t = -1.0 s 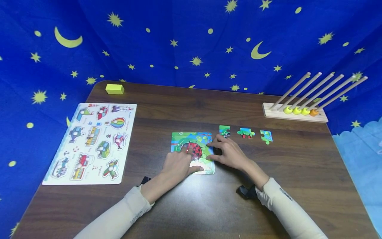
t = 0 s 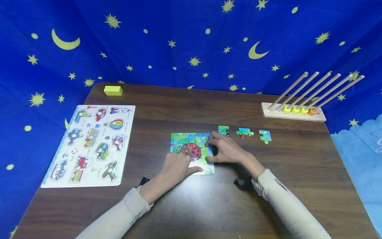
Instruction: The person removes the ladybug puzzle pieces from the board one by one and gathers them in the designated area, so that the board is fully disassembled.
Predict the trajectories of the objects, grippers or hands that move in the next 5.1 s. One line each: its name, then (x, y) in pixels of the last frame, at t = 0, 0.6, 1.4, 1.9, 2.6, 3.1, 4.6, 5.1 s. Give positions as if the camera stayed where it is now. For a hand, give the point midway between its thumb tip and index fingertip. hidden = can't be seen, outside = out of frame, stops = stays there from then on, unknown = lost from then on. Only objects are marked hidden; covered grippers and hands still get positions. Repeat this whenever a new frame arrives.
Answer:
red and light green ladybug rear puzzle piece: (204, 151) (204, 152) (204, 150) (203, 151) (238, 150) (262, 152) (269, 153) (270, 153)
left hand: (195, 160) (195, 160) (195, 159) (195, 159) (196, 160) (196, 160) (195, 160) (183, 157)
right hand: (205, 153) (204, 153) (204, 154) (204, 153) (239, 152) (264, 153) (265, 145) (222, 153)

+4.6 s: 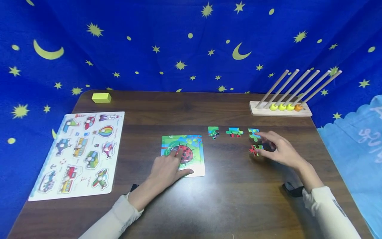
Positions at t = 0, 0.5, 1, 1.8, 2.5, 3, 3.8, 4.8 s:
red black-spotted ladybug body puzzle piece: (184, 153) (184, 153) (184, 153) (182, 154) (181, 153) (182, 154) (197, 151) (234, 148)
left hand: (186, 162) (174, 159) (178, 161) stops
right hand: (254, 143) (211, 153) (183, 156) (179, 156) (179, 155) (179, 157) (195, 153) (232, 148)

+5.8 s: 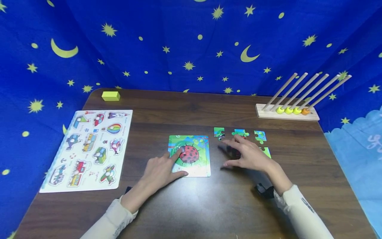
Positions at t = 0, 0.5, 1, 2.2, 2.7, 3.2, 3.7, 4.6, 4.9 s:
left hand: (184, 161) (174, 158) stops
right hand: (222, 154) (201, 158) (181, 156) stops

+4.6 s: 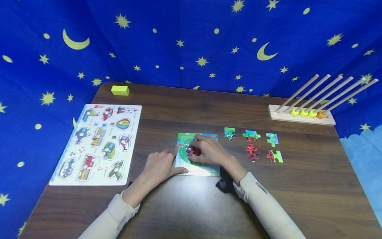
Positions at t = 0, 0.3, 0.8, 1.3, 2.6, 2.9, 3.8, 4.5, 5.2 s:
green ladybug head puzzle piece: (188, 149) (188, 149) (194, 147) (220, 150) (229, 149) stops
left hand: (182, 157) (182, 157) (182, 157) (182, 158) (182, 158) (183, 158) (201, 167) stops
right hand: (188, 154) (189, 154) (193, 150) (219, 151) (225, 153) (212, 165) (209, 164) stops

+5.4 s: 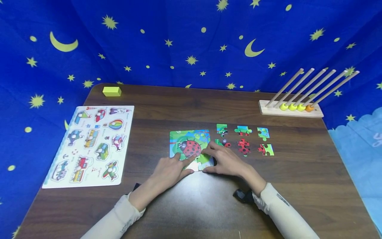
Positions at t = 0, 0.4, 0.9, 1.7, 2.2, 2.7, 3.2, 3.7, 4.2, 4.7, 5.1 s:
light green corner puzzle piece: (204, 161) (216, 162) (260, 168) (272, 168) stops
left hand: (194, 164) (194, 164) (194, 164) (194, 164) (193, 164) (182, 162) (177, 164) stops
right hand: (201, 163) (214, 162) (256, 167) (268, 168) (265, 167) (233, 169) (195, 161) (192, 162) stops

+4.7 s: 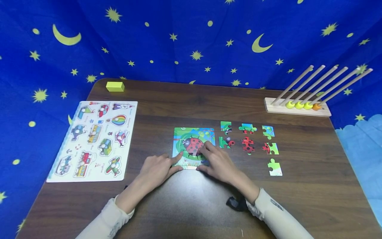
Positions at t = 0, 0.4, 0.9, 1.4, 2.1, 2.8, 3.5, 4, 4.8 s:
green leaf edge puzzle piece: (193, 161) (194, 161) (200, 160) (232, 163) (251, 164) stops
left hand: (181, 161) (181, 161) (181, 161) (182, 161) (181, 161) (181, 160) (176, 154) stops
right hand: (196, 161) (196, 162) (201, 161) (232, 163) (252, 166) (240, 164) (195, 160) (181, 158) (181, 157)

